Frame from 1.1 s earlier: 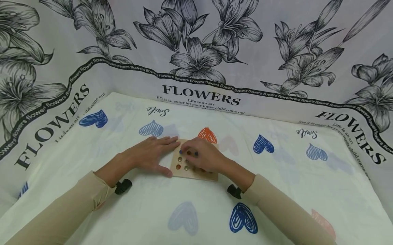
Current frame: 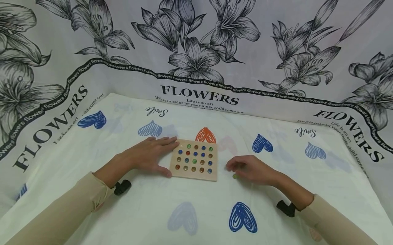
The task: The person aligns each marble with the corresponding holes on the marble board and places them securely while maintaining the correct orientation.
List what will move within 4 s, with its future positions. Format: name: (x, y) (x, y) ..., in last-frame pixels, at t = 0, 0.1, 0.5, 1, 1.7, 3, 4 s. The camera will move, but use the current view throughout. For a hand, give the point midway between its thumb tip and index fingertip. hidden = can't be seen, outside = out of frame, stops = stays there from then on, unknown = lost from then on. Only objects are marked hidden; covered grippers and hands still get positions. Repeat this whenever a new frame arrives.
right hand: (226, 171) (227, 172) (228, 176) (228, 177) (220, 171) (194, 148) unknown

